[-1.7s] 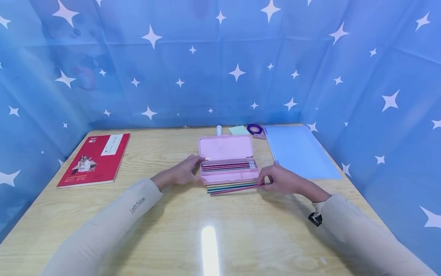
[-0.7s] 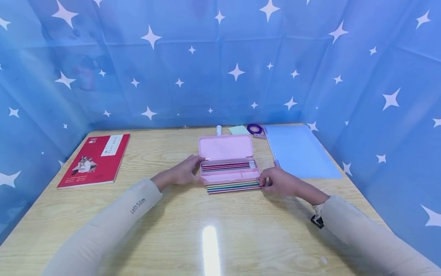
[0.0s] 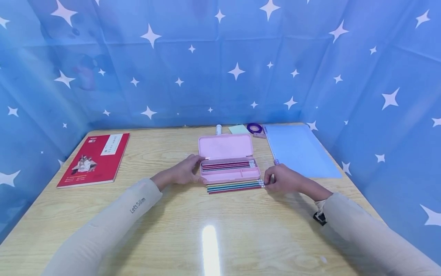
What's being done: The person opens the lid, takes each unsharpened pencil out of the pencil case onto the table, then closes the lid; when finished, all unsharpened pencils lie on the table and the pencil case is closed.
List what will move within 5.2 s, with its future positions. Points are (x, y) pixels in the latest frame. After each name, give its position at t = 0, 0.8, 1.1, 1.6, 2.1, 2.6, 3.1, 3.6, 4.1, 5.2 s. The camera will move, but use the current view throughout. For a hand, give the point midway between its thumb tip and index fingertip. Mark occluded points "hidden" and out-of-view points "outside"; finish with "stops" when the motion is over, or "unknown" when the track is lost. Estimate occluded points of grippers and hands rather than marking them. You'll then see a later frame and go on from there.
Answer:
red pencil: (229, 168) (229, 168) (229, 168) (229, 168) (229, 168) (229, 168) (229, 167) (230, 167) (236, 169) (237, 194)
right hand: (272, 187) (270, 185) (266, 178) (253, 165) (249, 163) (250, 163) (250, 163) (254, 164) (264, 170) (264, 188)

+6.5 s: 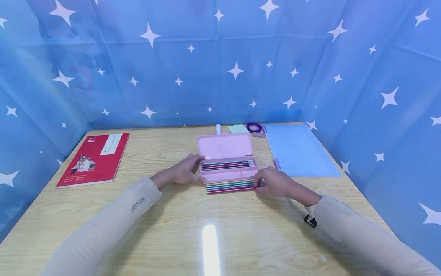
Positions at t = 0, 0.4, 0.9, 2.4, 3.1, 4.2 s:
right hand: (261, 190) (262, 188) (260, 176) (249, 164) (248, 164) (257, 169)

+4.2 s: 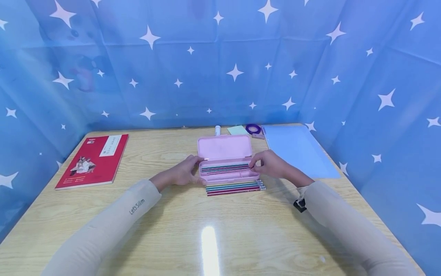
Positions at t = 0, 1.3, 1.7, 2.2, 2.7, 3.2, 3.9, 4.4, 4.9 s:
red pencil: (229, 169) (236, 189) (237, 195) stops
right hand: (256, 170) (260, 187) (260, 192) (259, 193) (260, 190) (254, 176) (249, 165) stops

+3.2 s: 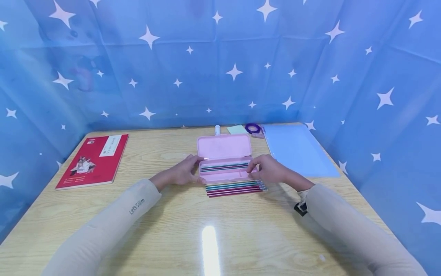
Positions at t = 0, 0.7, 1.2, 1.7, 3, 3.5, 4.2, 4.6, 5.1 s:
teal pencil: (227, 168) (227, 168) (227, 168) (227, 167) (229, 168) (235, 180) (237, 196) stops
right hand: (253, 175) (249, 165) (248, 165) (248, 165) (255, 168) (260, 178) (262, 192) stops

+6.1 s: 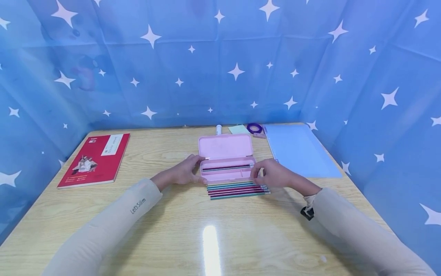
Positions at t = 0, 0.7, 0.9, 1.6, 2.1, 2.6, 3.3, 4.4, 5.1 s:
red pencil: (228, 168) (228, 168) (228, 168) (228, 167) (228, 166) (228, 166) (228, 167) (236, 186) (239, 199)
right hand: (257, 180) (250, 163) (248, 162) (249, 165) (248, 165) (248, 165) (248, 166) (261, 185) (261, 198)

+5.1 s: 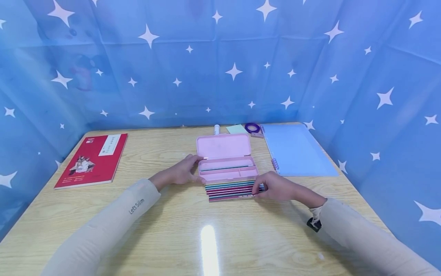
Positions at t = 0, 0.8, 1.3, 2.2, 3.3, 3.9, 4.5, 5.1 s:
teal pencil: (227, 168) (227, 168) (227, 168) (226, 168) (228, 170) (233, 184) (238, 201) (240, 200)
right hand: (260, 197) (260, 194) (252, 172) (249, 169) (253, 170) (259, 184) (265, 198) (268, 198)

